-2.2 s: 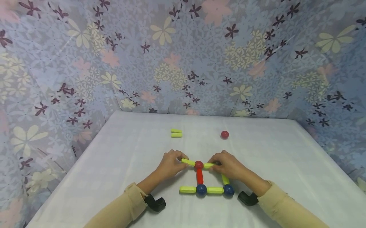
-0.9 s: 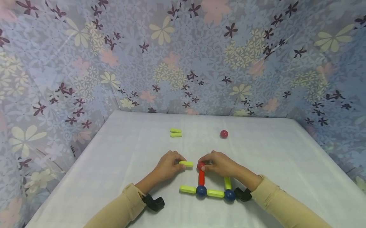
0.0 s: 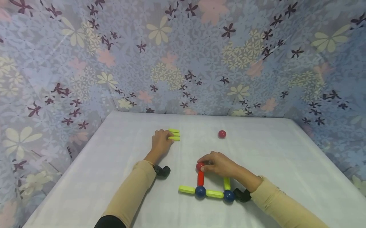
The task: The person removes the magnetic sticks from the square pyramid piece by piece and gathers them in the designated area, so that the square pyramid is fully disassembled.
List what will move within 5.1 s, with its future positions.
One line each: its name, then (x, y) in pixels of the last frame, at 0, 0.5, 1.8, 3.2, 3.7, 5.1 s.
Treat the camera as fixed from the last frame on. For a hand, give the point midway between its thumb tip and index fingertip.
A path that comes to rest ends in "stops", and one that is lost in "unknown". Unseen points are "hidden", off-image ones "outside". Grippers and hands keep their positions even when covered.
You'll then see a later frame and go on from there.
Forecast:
yellow magnetic stick: (174, 138) (174, 129) stops
yellow magnetic stick: (187, 190) (187, 190) (187, 182) (174, 166) (174, 142) hidden
blue magnetic ball: (200, 192) (200, 192) (199, 182) (200, 177) stops
red magnetic stick: (200, 179) (200, 179) (199, 170) (199, 165) (199, 166) (196, 166)
red magnetic ball: (200, 167) (199, 168) (198, 161) (198, 156) (198, 157) (195, 157)
yellow magnetic stick: (227, 182) (227, 182) (224, 168) (222, 162) (222, 162) (219, 164)
blue magnetic ball: (229, 196) (229, 196) hidden hidden hidden (221, 176)
yellow magnetic stick: (214, 194) (214, 194) (210, 180) (211, 174) (210, 175) (210, 178)
left hand: (178, 138) (177, 135) (185, 155) (181, 165) (180, 141) (186, 143)
right hand: (203, 166) (204, 166) (203, 182) (203, 176) (202, 177) (216, 177)

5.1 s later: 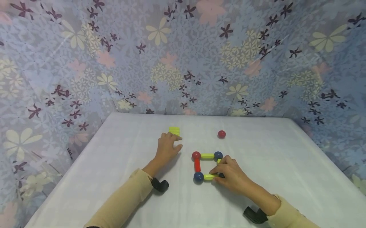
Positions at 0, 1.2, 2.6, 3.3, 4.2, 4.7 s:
blue magnetic ball: (198, 177) (195, 178) (177, 164) (185, 174) stops
red magnetic stick: (197, 166) (197, 166) (186, 159) (193, 167) (195, 170) (196, 171)
red magnetic ball: (196, 156) (196, 156) (195, 154) (199, 160) (205, 168) (206, 169)
blue magnetic ball: (218, 156) (218, 156) (218, 156) (223, 157) (230, 165) (231, 165)
yellow magnetic stick: (219, 163) (217, 163) hidden hidden (235, 171) (237, 172)
yellow magnetic stick: (210, 177) (208, 178) (213, 182) (227, 184) (233, 194) (234, 194)
left hand: (186, 143) (204, 178) (184, 164) (192, 174) (190, 169) (193, 172)
right hand: (216, 177) (212, 178) (215, 175) (199, 162) (202, 170) (203, 172)

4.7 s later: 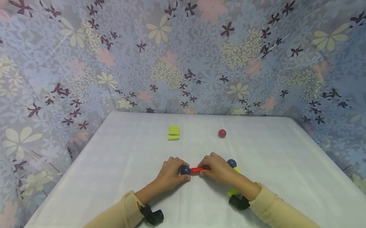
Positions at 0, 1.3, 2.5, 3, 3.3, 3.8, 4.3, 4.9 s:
blue magnetic ball: (185, 171) (188, 137) (193, 134) stops
red magnetic stick: (197, 170) (198, 171) (197, 170) (197, 170) (197, 170) (196, 168) (197, 168) (168, 154)
left hand: (194, 171) (195, 137) (199, 134) (200, 138) (198, 161) (200, 169) (199, 170) (173, 153)
right hand: (203, 171) (204, 172) (216, 168) (213, 169) stops

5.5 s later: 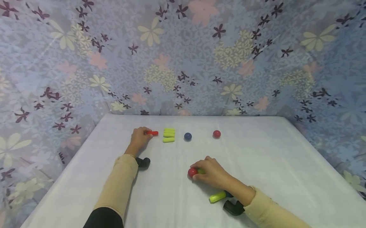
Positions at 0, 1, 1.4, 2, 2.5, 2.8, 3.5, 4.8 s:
red magnetic ball: (193, 173) (192, 173) (192, 173) (191, 173) (190, 173) (185, 168) (194, 133) (194, 136)
left hand: (157, 134) (155, 132) (175, 149) (199, 172) (197, 173) (193, 167) (201, 133) (196, 139)
right hand: (197, 172) (211, 170) (210, 170) (210, 171) (210, 171) (213, 171) (209, 173) (213, 169)

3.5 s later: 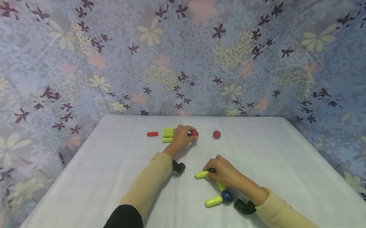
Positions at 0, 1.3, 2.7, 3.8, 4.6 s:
yellow magnetic stick: (202, 174) (201, 175) (196, 174) (153, 142) (153, 135)
blue magnetic ball: (212, 171) (212, 170) (208, 176) (208, 176) (201, 176)
blue magnetic ball: (227, 196) (227, 194) (233, 192) hidden hidden
yellow magnetic stick: (214, 201) (215, 201) (228, 204) (231, 200) (226, 198)
left hand: (201, 133) (196, 139) (201, 175) (158, 142) (158, 134)

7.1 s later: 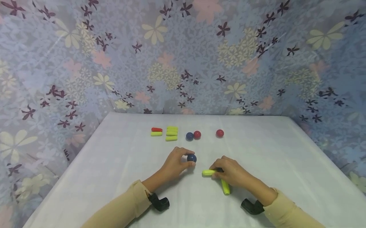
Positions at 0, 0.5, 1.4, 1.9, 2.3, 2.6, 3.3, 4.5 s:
blue magnetic ball: (192, 159) (205, 133) stops
yellow magnetic stick: (209, 172) (209, 173) (208, 174) (207, 173) (205, 172) (203, 172) (195, 167) (156, 131)
yellow magnetic stick: (225, 186) (225, 186) (223, 186) (222, 185) (219, 184) stops
left hand: (200, 157) (212, 132) (211, 135) (205, 135) (204, 169) (207, 171) (199, 166) (160, 133)

